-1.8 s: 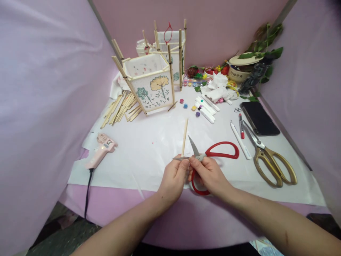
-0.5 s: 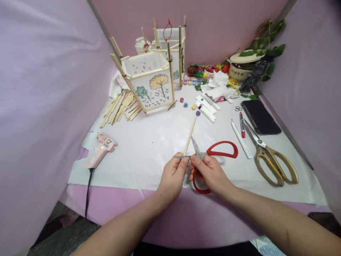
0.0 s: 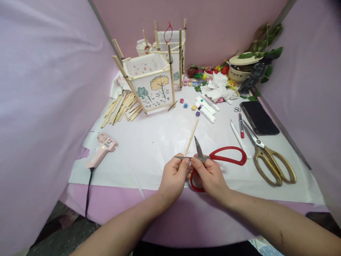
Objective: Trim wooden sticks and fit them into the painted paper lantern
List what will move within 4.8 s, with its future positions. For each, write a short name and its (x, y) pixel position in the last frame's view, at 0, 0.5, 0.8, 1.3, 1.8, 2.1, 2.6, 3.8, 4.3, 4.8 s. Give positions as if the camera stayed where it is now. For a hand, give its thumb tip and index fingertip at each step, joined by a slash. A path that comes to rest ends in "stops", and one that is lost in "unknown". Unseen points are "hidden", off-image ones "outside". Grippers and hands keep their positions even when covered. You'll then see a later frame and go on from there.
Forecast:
red-handled scissors: (207, 159) (220, 147) (206, 149) (202, 154) (201, 154) (203, 155) (207, 156) (213, 147) (221, 145) (219, 143)
left hand: (190, 158)/(191, 167) (185, 153)/(188, 164) (186, 154)/(189, 160) (187, 155)/(185, 164) (188, 156)/(187, 165) (186, 156)/(186, 168) (187, 155)/(184, 171) (194, 161)/(195, 168) (188, 156)/(190, 162) (184, 153)/(188, 157)
right hand: (192, 159)/(190, 174) (208, 142)/(202, 155) (192, 150)/(192, 162) (188, 156)/(190, 173) (187, 157)/(190, 174) (188, 158)/(191, 175) (189, 157)/(189, 170) (193, 152)/(192, 146) (202, 143)/(203, 150) (201, 144)/(200, 144)

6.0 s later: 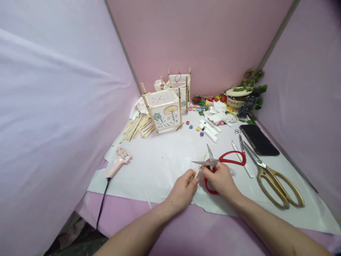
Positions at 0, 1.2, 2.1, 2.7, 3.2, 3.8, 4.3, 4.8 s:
red-handled scissors: (215, 163) (219, 158) (220, 162) (221, 160) (217, 156) (218, 158) (218, 160) (220, 161)
thin wooden stick: (196, 176) (197, 169) (201, 173) (201, 173) (200, 169) (196, 169) (200, 170) (203, 171)
left hand: (201, 178)/(199, 183) (202, 171)/(199, 175) (206, 174)/(205, 179) (207, 175)/(204, 179) (203, 171)/(203, 176) (199, 170)/(199, 174) (203, 174)/(203, 178) (205, 176)/(204, 181)
right hand: (202, 168)/(204, 172) (205, 161)/(202, 162) (208, 164)/(205, 167) (207, 162)/(206, 166) (207, 163)/(206, 165) (206, 159)/(204, 164) (204, 161)/(203, 167) (208, 167)/(209, 172)

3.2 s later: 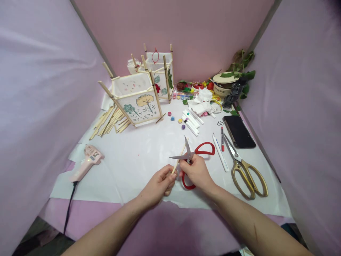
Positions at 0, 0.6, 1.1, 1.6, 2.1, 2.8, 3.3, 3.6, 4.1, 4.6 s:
red-handled scissors: (193, 156) (194, 157) (194, 160) (196, 161) (198, 158) (192, 165) (197, 162) (192, 165) (191, 166) (187, 167)
thin wooden stick: (174, 171) (170, 171) (174, 171) (177, 173) (168, 169) (174, 174) (168, 167) (172, 171) (167, 169) (165, 168)
left hand: (176, 173)/(177, 178) (173, 172)/(173, 176) (176, 176)/(176, 179) (178, 178)/(177, 183) (170, 170)/(171, 174) (177, 177)/(178, 181) (169, 170)/(171, 174) (176, 176)/(176, 178) (171, 171)/(172, 174) (169, 173)/(170, 175)
right hand: (182, 163)/(180, 166) (181, 160)/(179, 164) (179, 162)/(179, 166) (183, 167)/(183, 173) (186, 162)/(186, 170) (180, 171)/(180, 178) (182, 164)/(184, 171) (175, 169)/(175, 171) (177, 169)/(176, 171) (174, 170)/(177, 186)

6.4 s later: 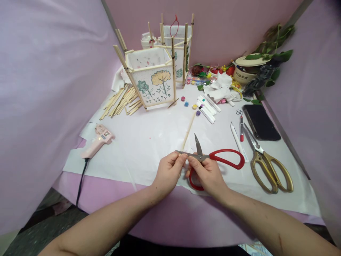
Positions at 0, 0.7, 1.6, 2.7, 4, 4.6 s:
red-handled scissors: (206, 159) (202, 155) (207, 158) (213, 152) (211, 150) (211, 149)
thin wooden stick: (182, 150) (182, 150) (182, 152) (190, 156) (192, 158) (189, 158)
left hand: (185, 154)/(183, 166) (186, 154)/(184, 166) (188, 153)/(180, 171) (191, 160)/(192, 168) stops
right hand: (188, 156)/(187, 175) (186, 156)/(188, 174) (191, 156)/(190, 173) (194, 154)/(196, 161) (196, 157)/(198, 166) (194, 153)/(196, 163)

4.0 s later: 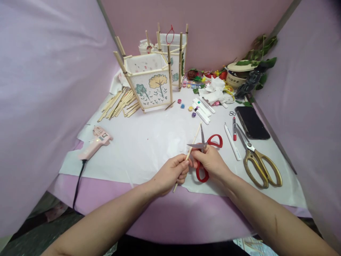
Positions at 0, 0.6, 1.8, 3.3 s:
red-handled scissors: (206, 148) (205, 147) (196, 150) (188, 158)
thin wooden stick: (188, 156) (185, 156) (160, 144) (166, 146)
left hand: (190, 160)/(191, 167) (188, 160)/(190, 166) (163, 145)/(165, 147) (167, 151)/(167, 159)
right hand: (192, 155)/(194, 163) (190, 151)/(192, 161) (177, 155)/(179, 147) (171, 155)/(170, 164)

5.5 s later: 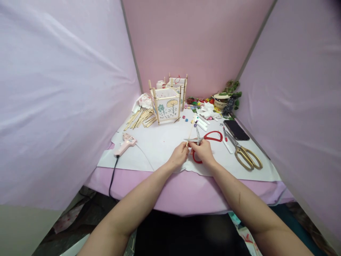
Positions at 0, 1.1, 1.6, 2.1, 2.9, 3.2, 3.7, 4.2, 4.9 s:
red-handled scissors: (202, 142) (211, 138) (201, 141) (197, 144) (197, 144) (199, 143) (210, 141) (212, 146) (212, 145)
thin wooden stick: (188, 143) (184, 138) (186, 136) (186, 135) (186, 134) (187, 132) (183, 131) (187, 131) (195, 137)
left hand: (190, 147)/(190, 149) (186, 142)/(187, 143) (187, 142)/(187, 145) unknown
right hand: (190, 143)/(190, 148) (198, 139)/(198, 142) (191, 139)/(190, 149) (187, 141)/(186, 155) (187, 141)/(186, 155) (189, 140)/(186, 152) (200, 141)/(200, 144) (200, 139)/(204, 145) (193, 145)/(194, 147)

